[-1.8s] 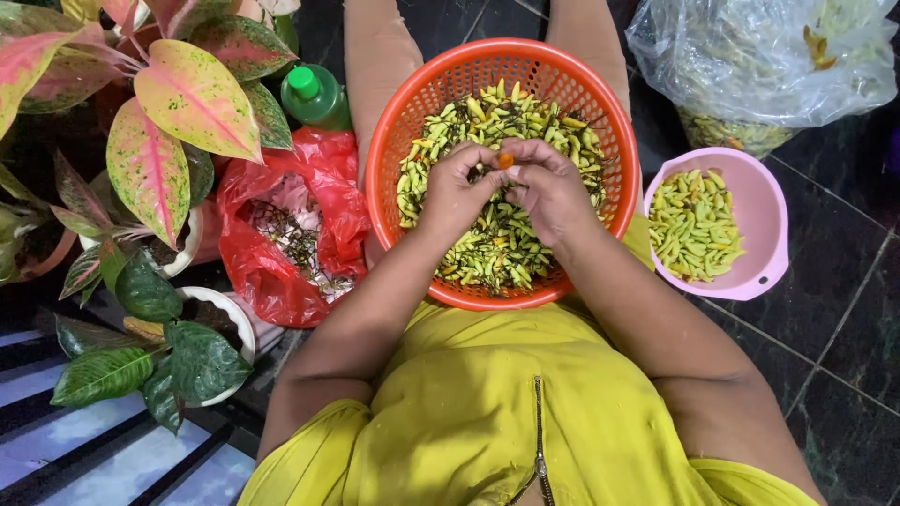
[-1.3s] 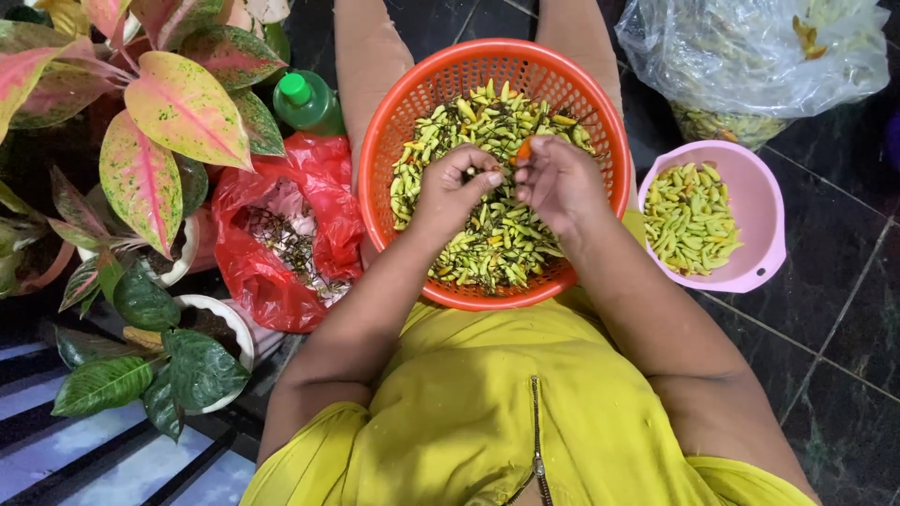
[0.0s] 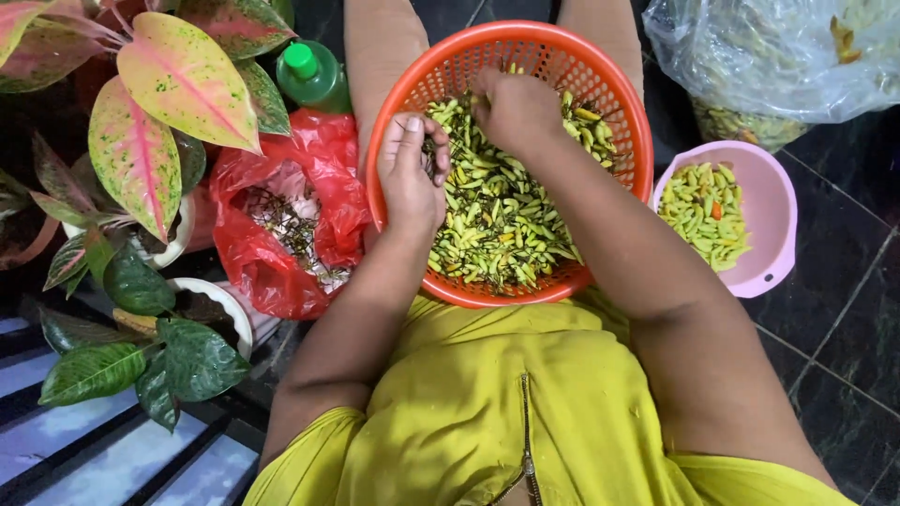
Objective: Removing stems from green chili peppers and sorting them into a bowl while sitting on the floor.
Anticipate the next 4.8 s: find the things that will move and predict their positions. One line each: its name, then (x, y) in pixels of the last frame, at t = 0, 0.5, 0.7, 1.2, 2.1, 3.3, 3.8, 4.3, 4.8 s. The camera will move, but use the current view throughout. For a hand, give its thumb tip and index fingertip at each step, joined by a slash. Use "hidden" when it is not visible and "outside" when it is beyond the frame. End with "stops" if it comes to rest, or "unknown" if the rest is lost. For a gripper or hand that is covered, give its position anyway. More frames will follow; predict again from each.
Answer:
green chili pepper: hidden hidden hidden (536, 160) (534, 160) (564, 156) hidden hidden hidden
yellow-green chili pepper: hidden hidden hidden hidden hidden (544, 174) (541, 160) (537, 164) (763, 210)
left hand: (415, 121)/(429, 126) (430, 118)/(439, 119) (446, 125)/(453, 120) (520, 173)/(517, 164) (516, 166)/(518, 152) (540, 194)/(535, 182) (522, 176)/(520, 170) (513, 171)/(516, 170) (486, 148)/(488, 135)
right hand: (484, 106)/(487, 97) (580, 170)/(573, 149) (531, 173)/(524, 158) (542, 171)/(546, 161) (539, 178)/(531, 142) (552, 164)/(567, 136) (545, 163)/(549, 159) (544, 166)/(539, 162) (762, 227)/(782, 200)

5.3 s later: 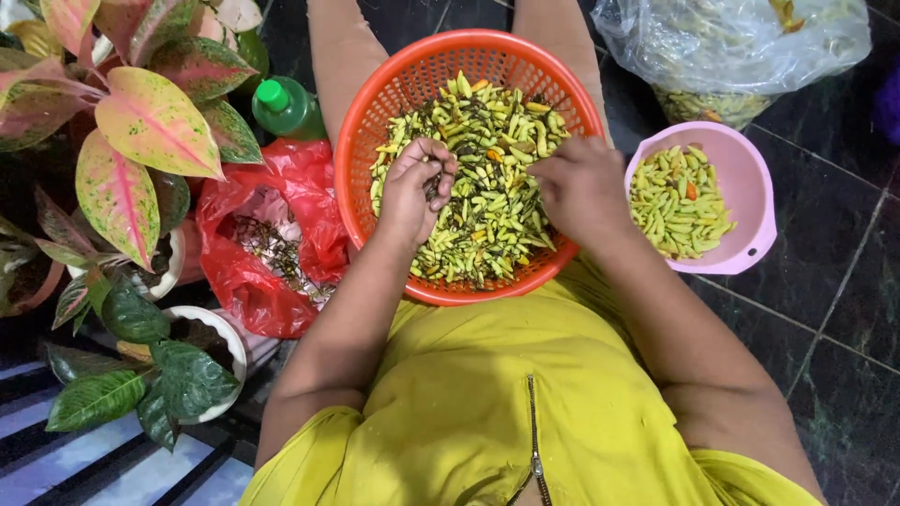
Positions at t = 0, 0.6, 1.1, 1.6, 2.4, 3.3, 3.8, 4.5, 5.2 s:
green chili pepper: hidden (522, 170) (501, 183) (702, 158) hidden hidden hidden hidden hidden
brown chili pepper: hidden hidden hidden hidden hidden hidden (589, 172) (510, 180) (533, 174)
left hand: (437, 163)/(442, 152) (476, 184)/(478, 182) (485, 190)/(490, 185) (417, 143)/(427, 135) (411, 147)/(421, 138) (391, 142)/(403, 136) (441, 162)/(445, 152) (485, 186)/(489, 182) (480, 189)/(486, 185)
right hand: (539, 179)/(532, 173) (526, 178)/(525, 167) (508, 182)/(505, 174) (708, 171)/(706, 154) (537, 158)/(543, 147) (523, 158)/(522, 142) (607, 168)/(597, 154) (529, 184)/(529, 171) (551, 165)/(540, 171)

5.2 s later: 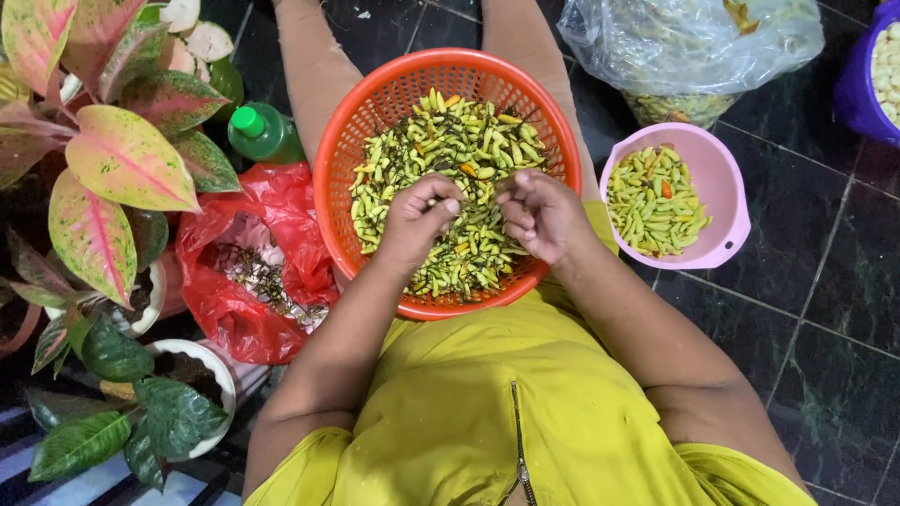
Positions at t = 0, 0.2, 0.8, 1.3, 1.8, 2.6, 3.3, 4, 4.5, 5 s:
brown chili pepper: (506, 184) (574, 170) hidden hidden hidden hidden hidden hidden hidden hidden
bunch of spoiled chilies: (740, 17) (740, 17) (740, 17) (740, 17) (740, 17) (740, 17) (734, 31) (742, 28) (804, 21) (613, 103)
clear plastic bag of chilies: (689, 49) (689, 49) (689, 49) (689, 49) (689, 49) (680, 24) (680, 26) (685, 48) stops
left hand: (455, 201)/(461, 197) (428, 184)/(432, 176) (415, 184)/(415, 179) (416, 185)/(416, 180) (413, 181)/(413, 175) (418, 188)/(420, 181) stops
right hand: (523, 174)/(513, 180) (598, 153)/(578, 165) (649, 186)/(645, 189) (660, 215)/(680, 215) (673, 150)/(673, 158) outside/(780, 2) (736, 15)/(742, 15) (748, 21)/(755, 11) (843, 26)/(818, 6) (615, 78)/(617, 83)

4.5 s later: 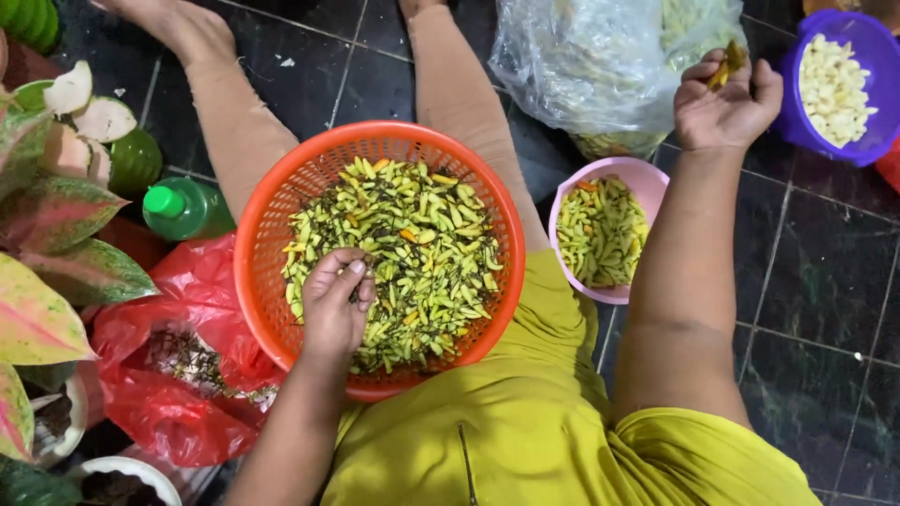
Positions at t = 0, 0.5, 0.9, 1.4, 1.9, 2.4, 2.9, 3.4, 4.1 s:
bunch of spoiled chilies: (727, 65) (552, 149) (551, 160) (550, 173) (549, 185) stops
left hand: (359, 267)/(361, 256) (360, 261)/(362, 254) (360, 261)/(362, 253) (357, 259)/(359, 253) (321, 248)/(334, 258) (274, 249)/(306, 244) (370, 256)/(383, 256) (393, 266)/(392, 256) (303, 250)/(306, 248)
right hand: (764, 64)/(739, 45) (554, 120)/(556, 123) (572, 148)/(579, 146) (555, 155)/(549, 159) (616, 175)/(614, 164) (430, 236)/(420, 229) (418, 260)/(412, 248) (416, 266)/(420, 259) (421, 229)/(407, 218)

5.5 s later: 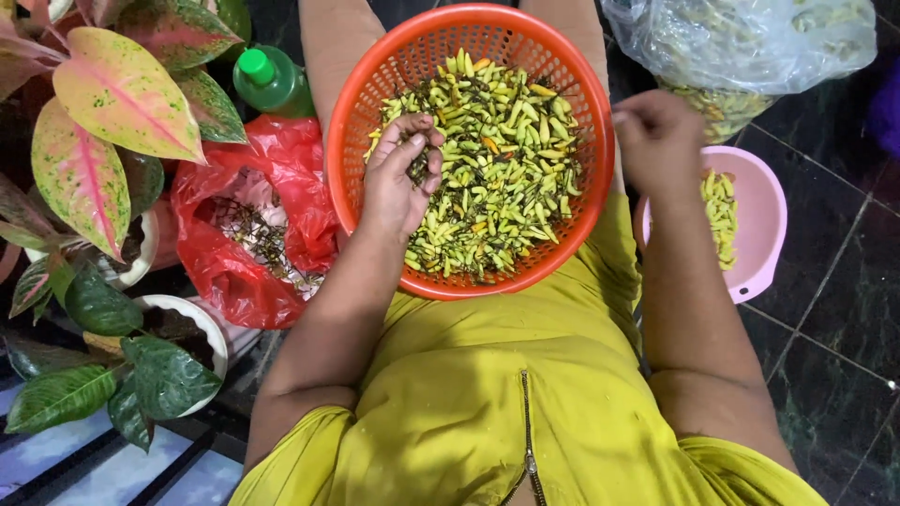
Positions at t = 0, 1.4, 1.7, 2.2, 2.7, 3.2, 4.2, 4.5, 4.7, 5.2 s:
yellow-green chili pepper: hidden (474, 168) (476, 172) (570, 166) hidden hidden hidden hidden hidden hidden
small orange chili pepper: (489, 145) (489, 145) (489, 145) (489, 145) (487, 155) (485, 165) hidden hidden hidden hidden
left hand: (422, 138)/(424, 121) (456, 156)/(460, 149) (465, 160)/(466, 159) (405, 130)/(413, 130) (408, 139)/(417, 138) (459, 159)/(458, 151) (427, 136)/(437, 138) (458, 156)/(464, 152) (448, 148)/(463, 154) (457, 157)/(457, 153)
right hand: (625, 120)/(621, 114) (505, 183)/(501, 178) (490, 183)/(485, 179) (576, 144)/(566, 161) (490, 149)/(506, 147) (492, 179)/(493, 161) (500, 152)/(494, 139) (504, 155)/(490, 146) (500, 156)/(491, 142) (487, 173)/(485, 143)

